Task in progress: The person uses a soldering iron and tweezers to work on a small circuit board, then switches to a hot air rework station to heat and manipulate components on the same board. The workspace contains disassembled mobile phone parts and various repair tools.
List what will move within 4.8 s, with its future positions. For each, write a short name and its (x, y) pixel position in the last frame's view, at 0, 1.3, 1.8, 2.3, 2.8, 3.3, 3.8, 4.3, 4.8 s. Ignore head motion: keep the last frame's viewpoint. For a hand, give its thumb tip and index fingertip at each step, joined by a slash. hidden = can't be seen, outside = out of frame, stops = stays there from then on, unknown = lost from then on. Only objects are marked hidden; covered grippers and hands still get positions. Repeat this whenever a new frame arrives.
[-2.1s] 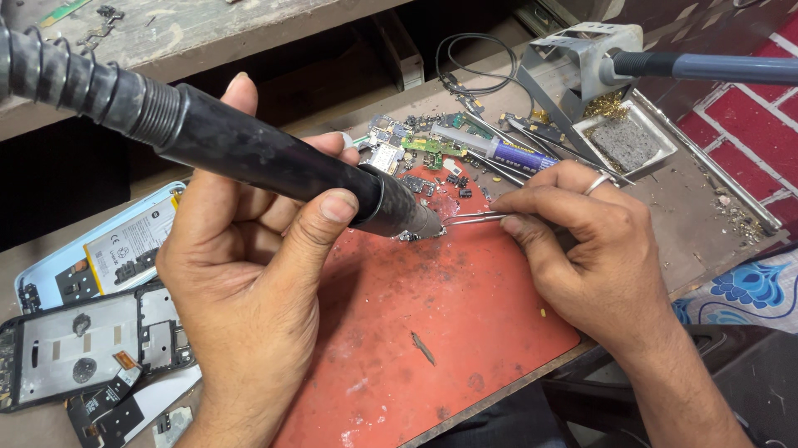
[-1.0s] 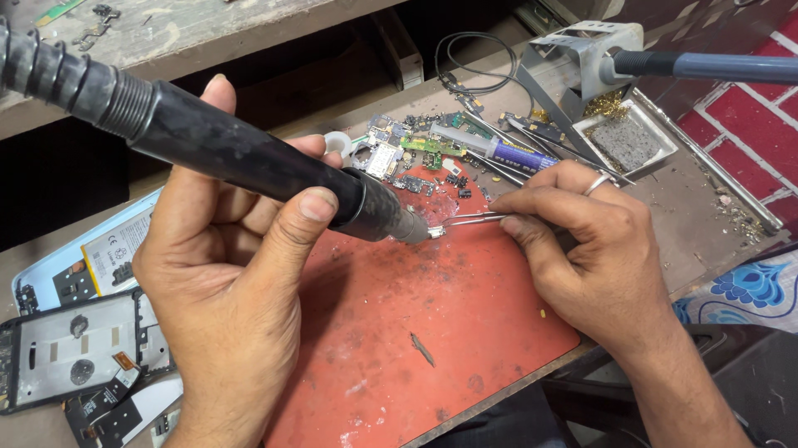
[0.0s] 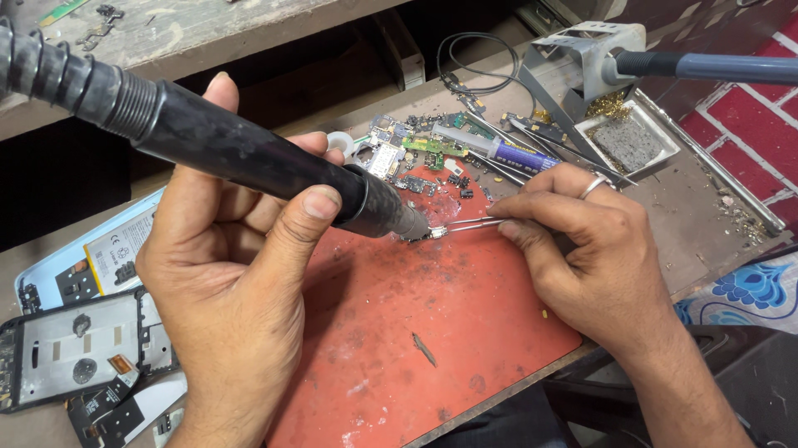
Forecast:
black hot air rework gun: (229, 147) (245, 148) (246, 148) (246, 148) (245, 147) (245, 149) (229, 142) stops
left hand: (323, 190)/(219, 87) (345, 189)/(243, 90) (343, 192)/(238, 90) (343, 192)/(240, 89) (340, 190)/(237, 86) (343, 195)/(241, 89) (325, 189)/(221, 89) stops

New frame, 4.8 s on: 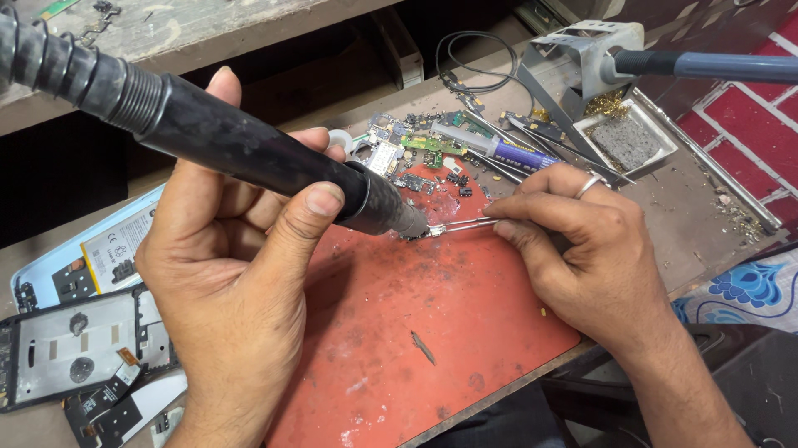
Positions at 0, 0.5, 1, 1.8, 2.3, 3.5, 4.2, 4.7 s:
left hand: (324, 187)/(224, 86) (326, 188)/(222, 84) (325, 187)/(224, 85) (327, 187)/(223, 83) (326, 185)/(224, 81) (326, 179)/(220, 69) (322, 190)/(219, 89) (325, 186)/(219, 84)

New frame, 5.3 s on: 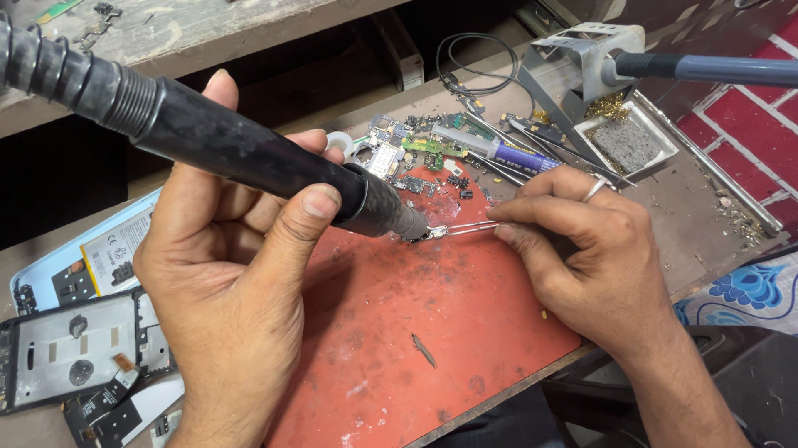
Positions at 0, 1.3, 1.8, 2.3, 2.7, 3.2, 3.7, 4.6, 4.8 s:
black hot air rework gun: (228, 144) (233, 146) (234, 144) (221, 141) (220, 141) (212, 137) (200, 132) (184, 127) (191, 128)
metal tweezers: (481, 225) (482, 226) (484, 223) (497, 202) (496, 199) (499, 197) (475, 214) (468, 226) (464, 227)
tiny silver charging port connector: (438, 231) (438, 232) (439, 229) (451, 205) stops
left hand: (325, 184)/(221, 75) (328, 190)/(224, 85) (326, 192)/(228, 90) (320, 187)/(216, 86) (321, 186)/(213, 84) (313, 183)/(205, 84) (304, 181)/(197, 80) (288, 175)/(186, 78) (293, 180)/(190, 77)
right hand: (505, 228)/(495, 214) (505, 226)/(496, 215) (507, 224)/(498, 213) (523, 205)/(517, 192) (513, 204)/(510, 185) (520, 203)/(517, 183) (497, 218)/(495, 205) (489, 230)/(487, 215) (484, 232)/(482, 218)

